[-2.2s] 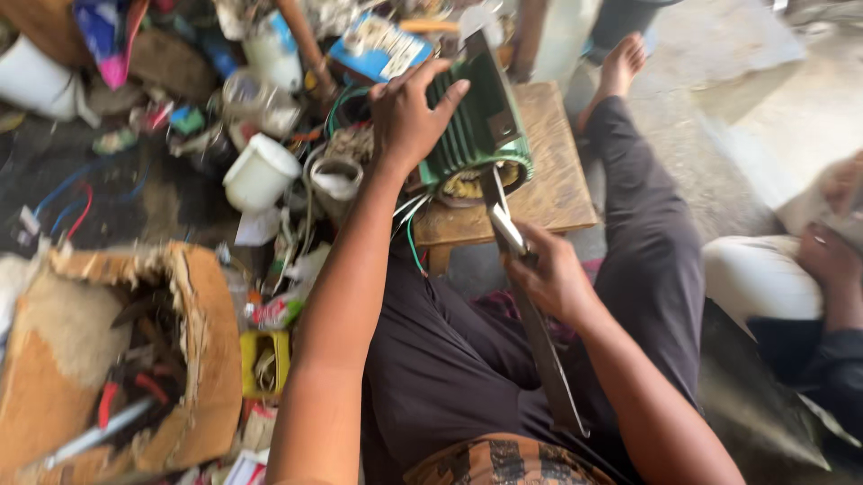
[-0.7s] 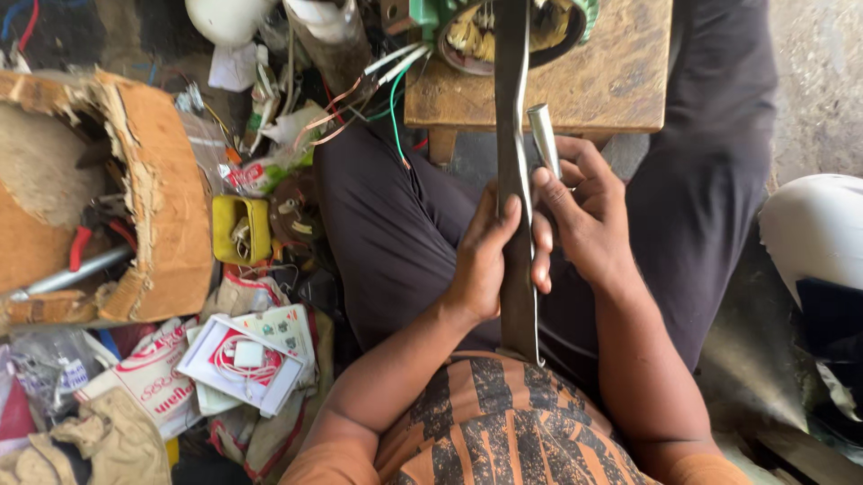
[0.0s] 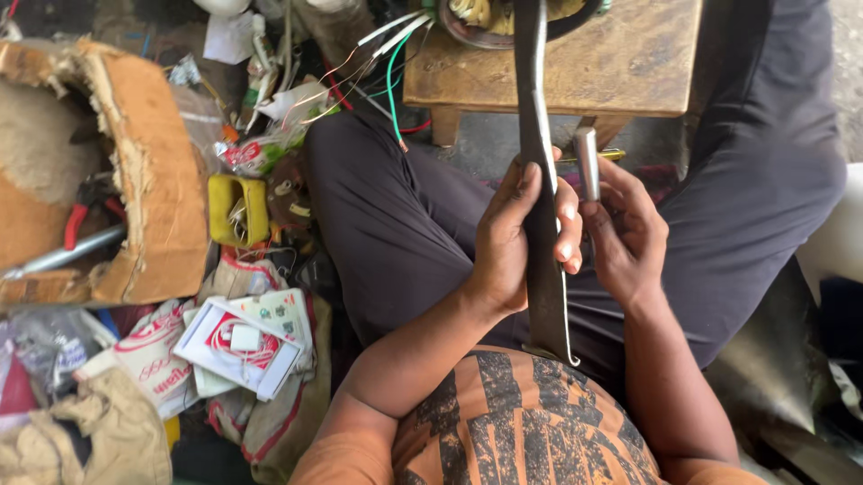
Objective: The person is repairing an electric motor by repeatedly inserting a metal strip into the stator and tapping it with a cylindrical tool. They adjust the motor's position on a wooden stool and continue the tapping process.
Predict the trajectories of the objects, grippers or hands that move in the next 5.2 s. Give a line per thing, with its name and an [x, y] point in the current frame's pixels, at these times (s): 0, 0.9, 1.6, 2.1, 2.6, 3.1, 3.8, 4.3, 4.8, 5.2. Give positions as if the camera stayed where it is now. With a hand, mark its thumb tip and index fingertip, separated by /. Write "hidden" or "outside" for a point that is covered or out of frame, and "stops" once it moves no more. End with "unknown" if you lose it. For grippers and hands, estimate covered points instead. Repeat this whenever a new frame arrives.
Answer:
long flat dark metal strip: [539, 175] [556, 159] [553, 154] [561, 160] [519, 160] [524, 161] [517, 165] [522, 166] [516, 171] [556, 180]
short shiny metal cylinder: [588, 164] [588, 61] [579, 54] [586, 55] [530, 69] [528, 61] [524, 59] [532, 74] [524, 58] [593, 97]
left hand: [525, 165]/[559, 158] [542, 155]/[574, 148] [539, 150]/[564, 156] [543, 159]/[571, 161] [517, 149]/[526, 156] [512, 145]/[534, 150] [509, 142]/[527, 148] [513, 147]/[536, 153] [509, 149]/[530, 155] [549, 171]/[565, 181]
right hand: [590, 202]/[600, 161] [620, 96]/[608, 64] [618, 86]/[612, 52] [617, 96]/[607, 62] [593, 101]/[567, 75] [587, 91]/[563, 63] [590, 97]/[561, 60] [590, 112]/[565, 75] [593, 87]/[559, 51] [622, 126]/[622, 105]

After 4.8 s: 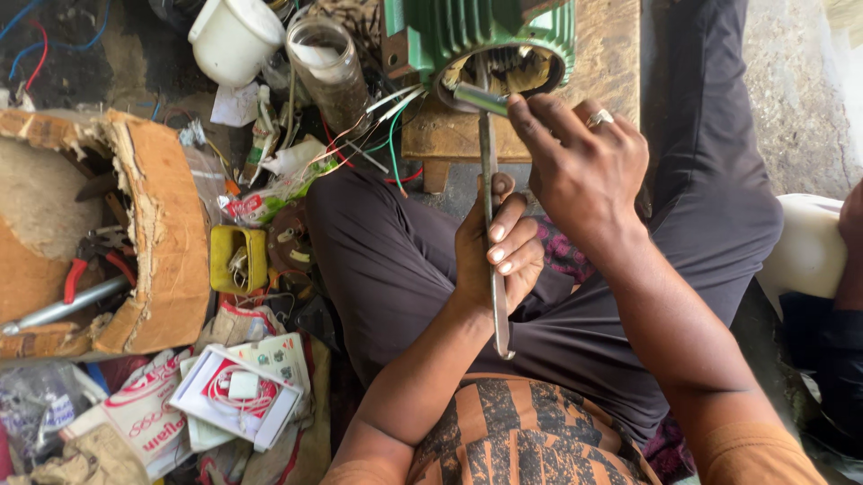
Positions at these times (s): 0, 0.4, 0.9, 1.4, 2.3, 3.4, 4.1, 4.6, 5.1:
long flat dark metal strip: [491, 202] [529, 208] [516, 204] [510, 200] [510, 200] [511, 200] [505, 193] [504, 203] [518, 231]
short shiny metal cylinder: [487, 102] [552, 132] [547, 165] [554, 139] [525, 124] [524, 122] [536, 103] [522, 119] [528, 167]
left hand: [483, 182]/[501, 188] [521, 200]/[537, 208] [517, 207]/[527, 214] [505, 195]/[519, 205] [507, 195]/[521, 206] [507, 194]/[523, 206] [501, 189]/[513, 206] [501, 206]/[511, 215] [525, 249]/[537, 244]
right hand: [551, 123]/[516, 95] [582, 155]/[578, 138] [560, 195]/[570, 159] [566, 172]/[574, 133] [538, 159]/[539, 113] [538, 156]/[539, 110] [562, 144]/[556, 104] [545, 154]/[539, 114] [535, 206]/[541, 159]

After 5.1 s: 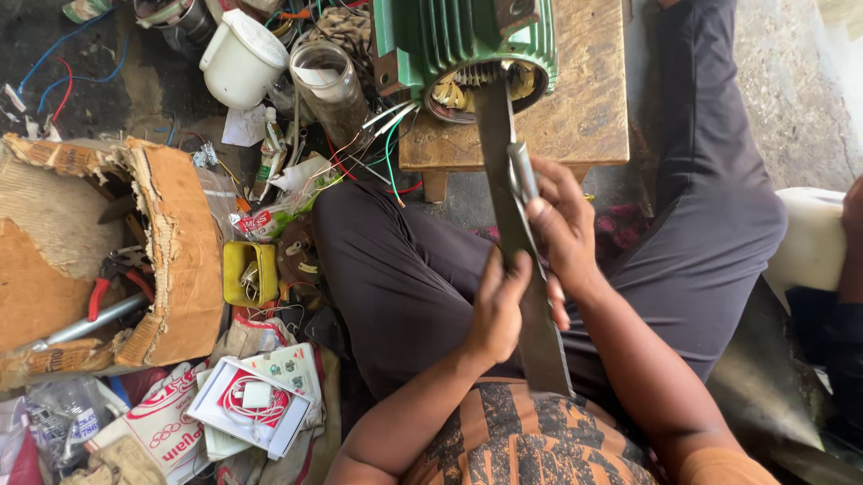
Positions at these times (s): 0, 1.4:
long flat dark metal strip: [516, 236] [629, 307]
short shiny metal cylinder: [523, 174] [652, 252]
right hand: [532, 211]/[535, 165] [614, 283]/[634, 230]

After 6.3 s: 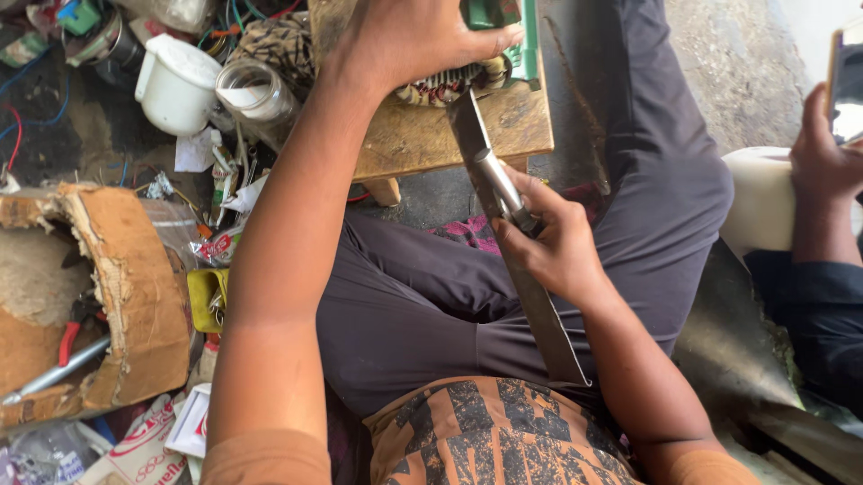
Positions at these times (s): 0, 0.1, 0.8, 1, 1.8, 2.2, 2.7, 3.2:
long flat dark metal strip: [516, 242] [516, 244] [512, 226] [505, 209] [502, 187] [494, 187] [494, 184] [496, 198]
short shiny metal cylinder: [502, 186] [503, 187] [507, 164] [504, 116] [514, 127] [517, 128] [559, 96] [576, 92]
right hand: [497, 225]/[500, 169] [496, 227]/[502, 170] [494, 205]/[500, 154] [491, 166]/[500, 118] [525, 164]/[526, 138] [540, 155]/[541, 127] [569, 146]/[572, 119] [550, 151]/[553, 122]

